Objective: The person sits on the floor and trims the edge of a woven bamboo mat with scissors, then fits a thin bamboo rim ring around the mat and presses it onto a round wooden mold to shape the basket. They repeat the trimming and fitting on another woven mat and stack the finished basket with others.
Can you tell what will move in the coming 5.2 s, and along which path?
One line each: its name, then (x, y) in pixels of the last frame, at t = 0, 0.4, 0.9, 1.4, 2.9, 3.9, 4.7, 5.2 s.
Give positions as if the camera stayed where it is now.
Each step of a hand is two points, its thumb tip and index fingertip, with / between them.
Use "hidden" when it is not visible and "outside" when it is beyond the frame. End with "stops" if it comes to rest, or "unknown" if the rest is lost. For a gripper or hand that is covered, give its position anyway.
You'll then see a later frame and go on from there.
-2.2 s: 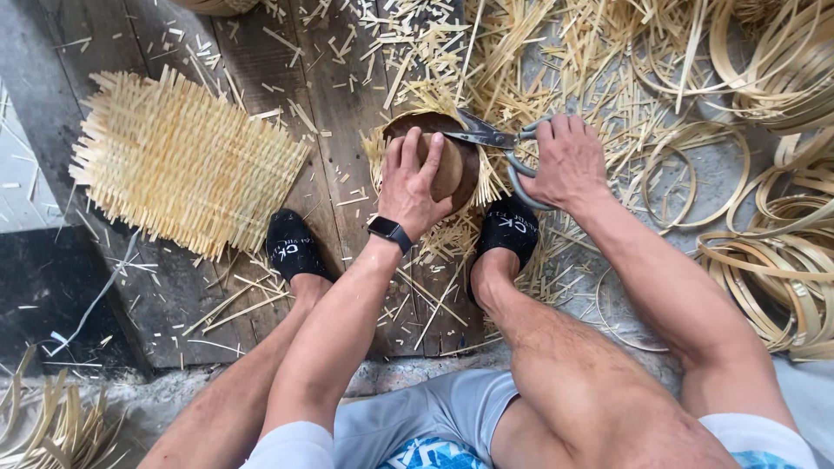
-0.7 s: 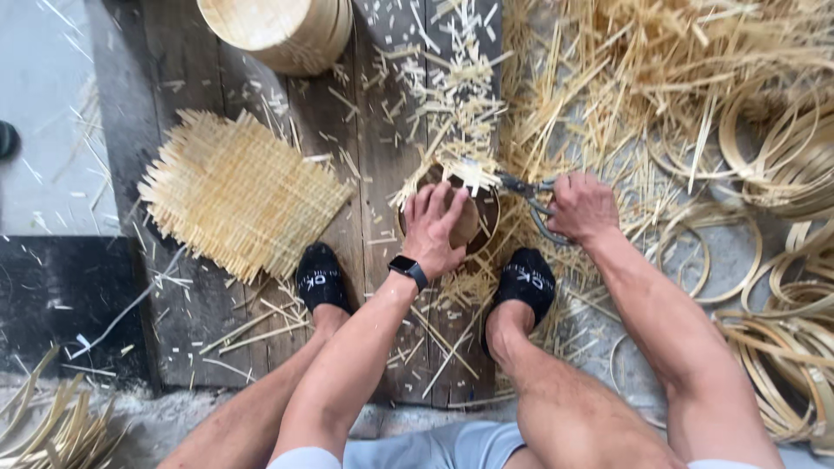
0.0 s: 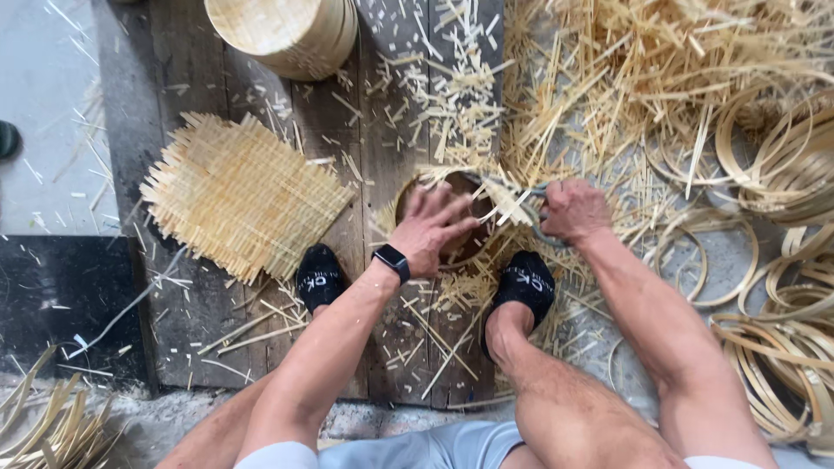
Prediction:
large metal scissors: (532, 203) (528, 201) (537, 206) (525, 200) (515, 202) (600, 234) (588, 185) (588, 185)
round wooden mold: (446, 218) (449, 215) (451, 223) (446, 219) (452, 231) (451, 230) (444, 240) (438, 248)
shallow woven bamboo basket: (444, 216) (447, 213) (450, 221) (444, 218) (451, 230) (450, 230) (444, 238) (437, 247)
left hand: (437, 253)/(474, 208) (459, 254)/(454, 191) (436, 260)/(472, 211) (469, 254)/(455, 189) (467, 266)/(466, 198) (468, 245)/(423, 198) (445, 197)/(430, 183) (435, 193)/(432, 191)
right hand: (544, 202)/(557, 197) (542, 204)/(557, 197) (550, 200)/(565, 198) (533, 206)/(562, 198) (544, 215)/(558, 200) (581, 246)/(607, 248) (545, 245)/(574, 218) (569, 185)/(567, 173)

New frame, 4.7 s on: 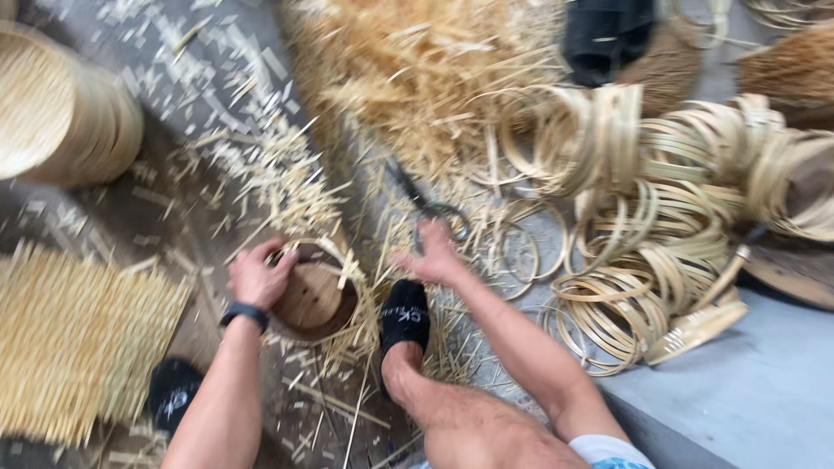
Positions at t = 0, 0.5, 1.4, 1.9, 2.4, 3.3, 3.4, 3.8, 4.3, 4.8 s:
round wooden mold: (310, 292) (305, 302) (323, 282) (320, 262) (309, 258) (380, 273) (379, 285) (384, 280) (390, 273) (389, 274)
shallow woven bamboo basket: (309, 290) (304, 301) (321, 283) (320, 262) (304, 258) (252, 253) (253, 252) (266, 209) outside outside
left hand: (295, 252)/(278, 242) (284, 251)/(282, 249) (279, 273)/(273, 271) (292, 290)/(291, 286) (280, 291)/(273, 270) (221, 236)/(198, 232) (289, 256)/(255, 235) (257, 266)/(271, 247) (17, 132)/(37, 122) (23, 129)/(39, 117)
right hand: (402, 264)/(420, 232) (396, 207)/(395, 197) (355, 269)/(360, 273) (357, 272)/(354, 271) (352, 260)/(364, 242) (407, 265)/(378, 265) (405, 271)/(376, 272) (401, 266)/(378, 273) (412, 252)/(382, 260) (413, 255)/(382, 262)

